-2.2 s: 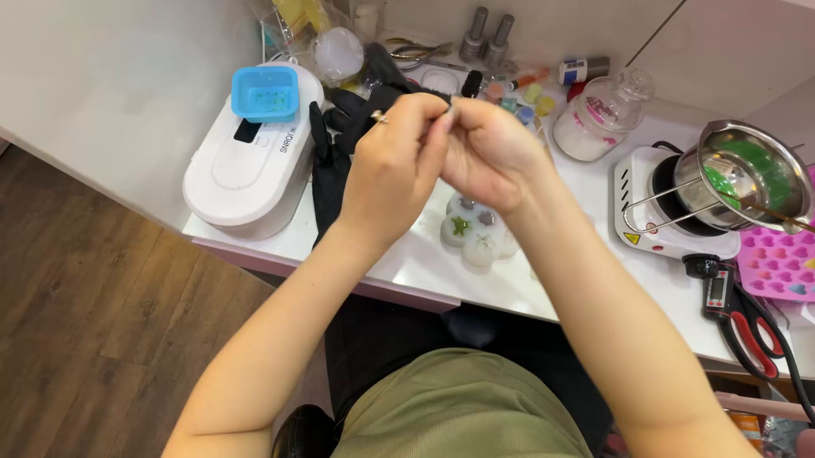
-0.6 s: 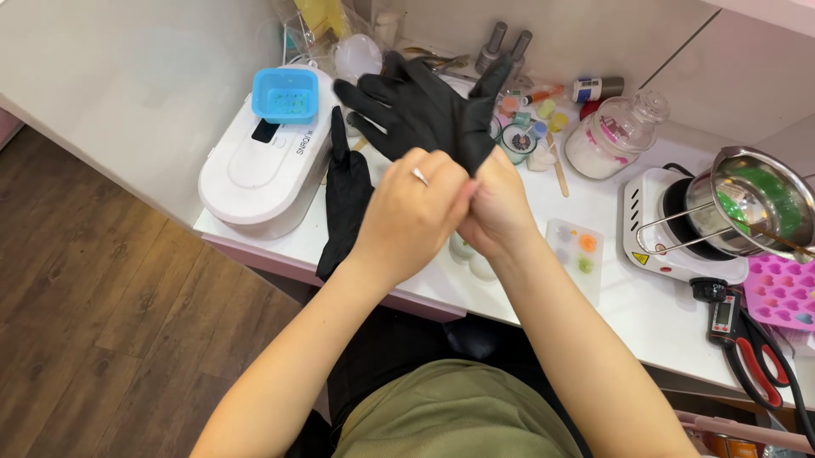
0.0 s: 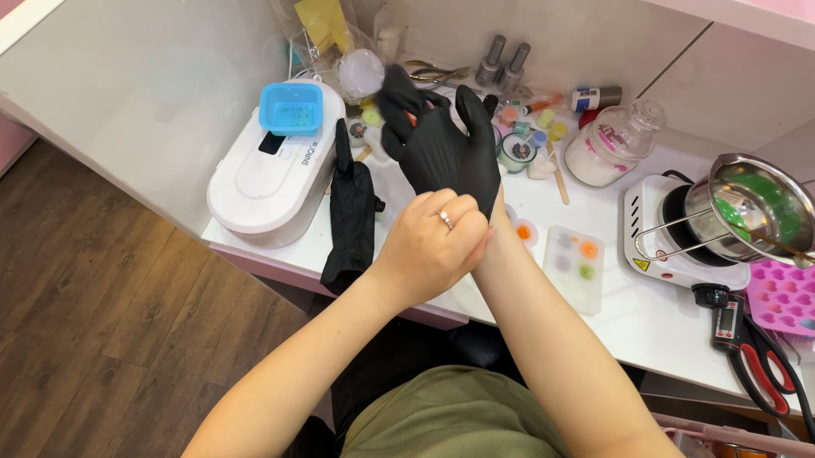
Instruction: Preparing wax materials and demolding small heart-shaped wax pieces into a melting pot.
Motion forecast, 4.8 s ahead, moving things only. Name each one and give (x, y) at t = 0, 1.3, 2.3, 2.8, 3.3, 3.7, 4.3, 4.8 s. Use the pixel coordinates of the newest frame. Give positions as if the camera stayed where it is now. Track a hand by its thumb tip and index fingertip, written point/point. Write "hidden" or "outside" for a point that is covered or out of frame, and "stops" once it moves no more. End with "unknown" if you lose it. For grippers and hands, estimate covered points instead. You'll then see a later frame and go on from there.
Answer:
left hand: (488, 231)/(470, 232) (499, 260)/(475, 225) (449, 209)/(438, 206) (496, 219)/(481, 183) (474, 227)/(476, 220) (489, 270)/(479, 261) (496, 226)/(473, 220) (512, 210)/(502, 219)
right hand: (461, 112)/(424, 105) (518, 101)/(440, 62) (583, 82)/(526, 43) (505, 86)/(532, 26) (561, 121)/(570, 98) (633, 81)/(578, 34) (509, 74)/(455, 48) (482, 74)/(437, 54)

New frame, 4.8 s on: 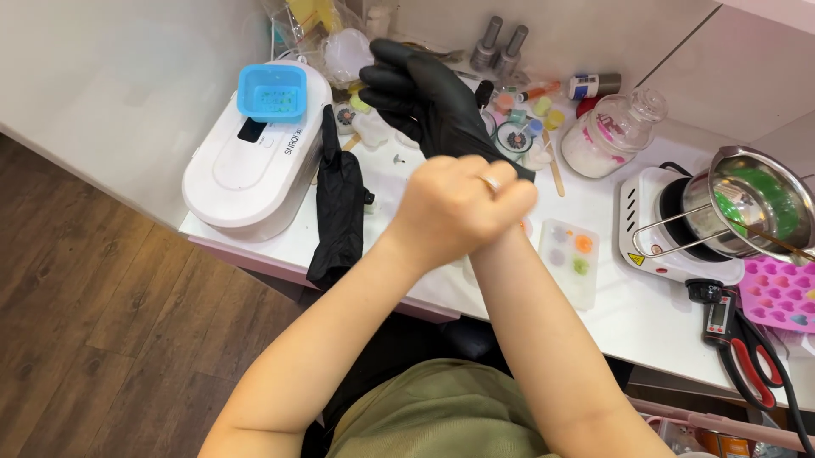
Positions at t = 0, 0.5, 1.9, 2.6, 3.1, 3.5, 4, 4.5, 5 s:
left hand: (507, 196)/(498, 205) (385, 279)/(359, 247) (384, 162)/(375, 160) (331, 132)/(327, 98) (358, 180)/(365, 158) (365, 203)/(371, 201) (374, 208)/(376, 175) (388, 146)/(399, 122) (325, 117)/(296, 68)
right hand: (478, 49)/(430, 28) (514, 96)/(482, 82) (401, 90)/(396, 73) (363, 221)/(354, 199) (358, 219)/(364, 190) (378, 209)/(380, 199) (382, 186)/(396, 177) (347, 259)/(363, 248) (339, 312)/(344, 299)

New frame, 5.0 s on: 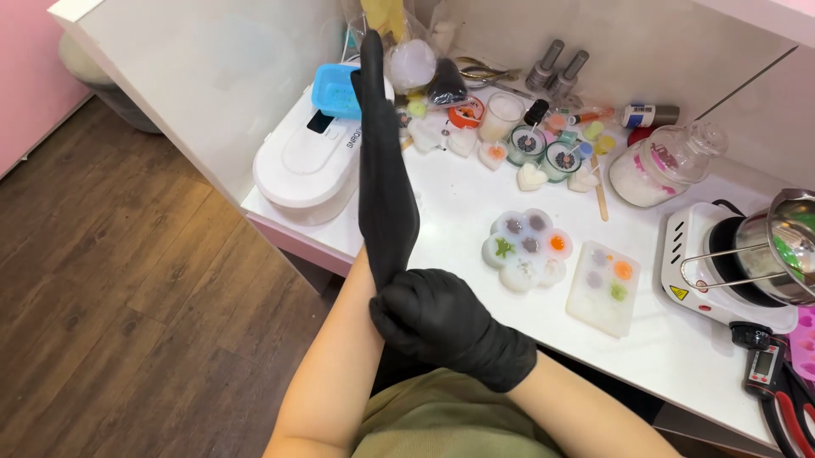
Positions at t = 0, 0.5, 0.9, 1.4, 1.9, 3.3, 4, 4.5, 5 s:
round white silicone mold: (411, 64) (411, 64) (411, 64) (411, 64) hidden (410, 67) (493, 158) (493, 350) (581, 433)
clear plastic wrapper: (409, 70) (409, 70) (409, 70) (409, 70) hidden (407, 74) (487, 151) (486, 333) (595, 435)
red and black scissors: (790, 410) (790, 410) (790, 410) (790, 410) (790, 410) (790, 410) (790, 410) (790, 410) (756, 396)
left hand: (407, 125)/(387, 76) (329, 123)/(417, 53) (323, 110)/(393, 49) (290, 129)/(344, 47) (264, 137)/(336, 47) (415, 45)/(388, 27) (490, 109)/(494, 92) (493, 305)/(490, 273) (608, 398)/(615, 392)
right hand: (383, 310)/(391, 298) (460, 197)/(453, 198) (396, 272)/(418, 237) (413, 276)/(436, 262) (423, 251)/(450, 211) unknown

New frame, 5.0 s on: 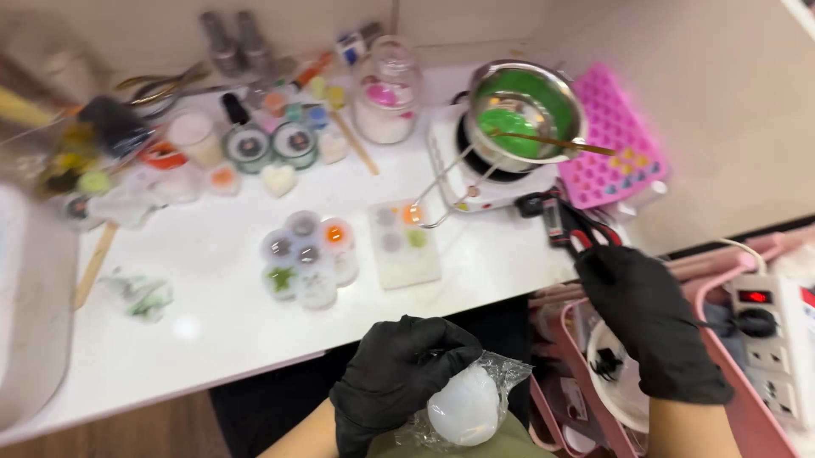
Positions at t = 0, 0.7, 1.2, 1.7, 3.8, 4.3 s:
round white silicone mold: (463, 405) (479, 376) (525, 372) (617, 384) (395, 360) (447, 359)
clear plastic wrapper: (476, 394) (483, 364) (532, 364) (631, 376) (420, 347) (468, 352)
red and black scissors: (586, 237) (619, 300) (661, 360) (633, 334) hidden (643, 292)
left hand: (466, 359)/(471, 345) (481, 314)/(484, 321) (550, 322)/(564, 319) (633, 318)/(646, 314) (426, 313)/(421, 301) (473, 315)/(476, 300)
right hand: (578, 271)/(585, 255) (625, 352)/(637, 320) (722, 415)/(721, 410) (637, 411)/(700, 401) unknown

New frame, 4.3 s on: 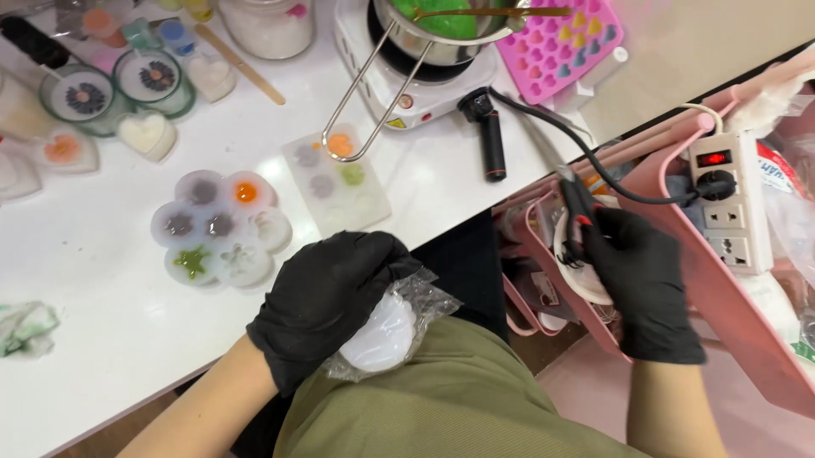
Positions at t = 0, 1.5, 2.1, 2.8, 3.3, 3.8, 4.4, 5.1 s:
round white silicone mold: (378, 332) (356, 348) (408, 354) (539, 282) (633, 325) (581, 346) (525, 272) (471, 203)
clear plastic wrapper: (401, 318) (410, 334) (415, 371) (465, 295) (482, 290) (601, 253) (804, 228) hidden
red and black scissors: (576, 204) (522, 158) stops
left hand: (399, 277)/(400, 259) (317, 315)/(311, 322) (396, 370)/(377, 358) (441, 352)/(417, 325) (415, 319)/(414, 300) (553, 299)/(565, 274) (520, 252)/(530, 218) (389, 246)/(395, 223)
right hand: (583, 233)/(591, 220) (500, 284)/(495, 283) (444, 367)/(421, 320) (566, 296)/(549, 254) (702, 330)/(634, 289) (640, 396)/(600, 380) (632, 353)/(617, 339) (515, 222)/(506, 191)

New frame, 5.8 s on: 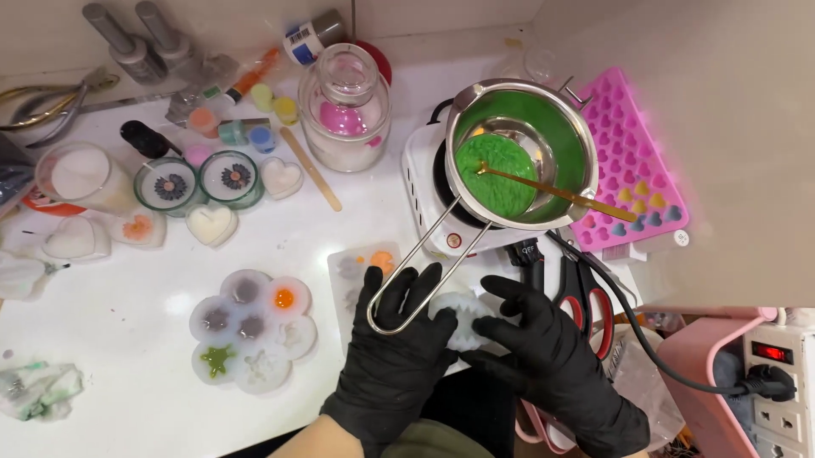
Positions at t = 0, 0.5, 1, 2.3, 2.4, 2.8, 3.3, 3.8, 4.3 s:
steel melting pot with wire handle: (522, 155) (522, 155) (527, 161) (421, 238) (409, 250) (404, 295) (400, 327) (391, 297) (403, 279)
long gold stirring spoon: (556, 192) (556, 192) (557, 179) (522, 244) (518, 242) (496, 280) (500, 274) (465, 263) (472, 268)
left hand: (446, 348)/(450, 308) (430, 342)/(438, 307) (453, 266)/(482, 271) (373, 395)/(390, 386) (363, 403)/(381, 396) (347, 447)/(364, 451) outside (354, 452)/(368, 431) (363, 431)/(381, 415)
right hand: (479, 358)/(475, 319) (542, 320)/(558, 290) (604, 197)/(614, 160) (600, 219)/(577, 219) (597, 226)/(578, 218) (552, 259)/(547, 250) (562, 260)/(553, 248) (530, 239)/(506, 237) (530, 236)/(509, 235)

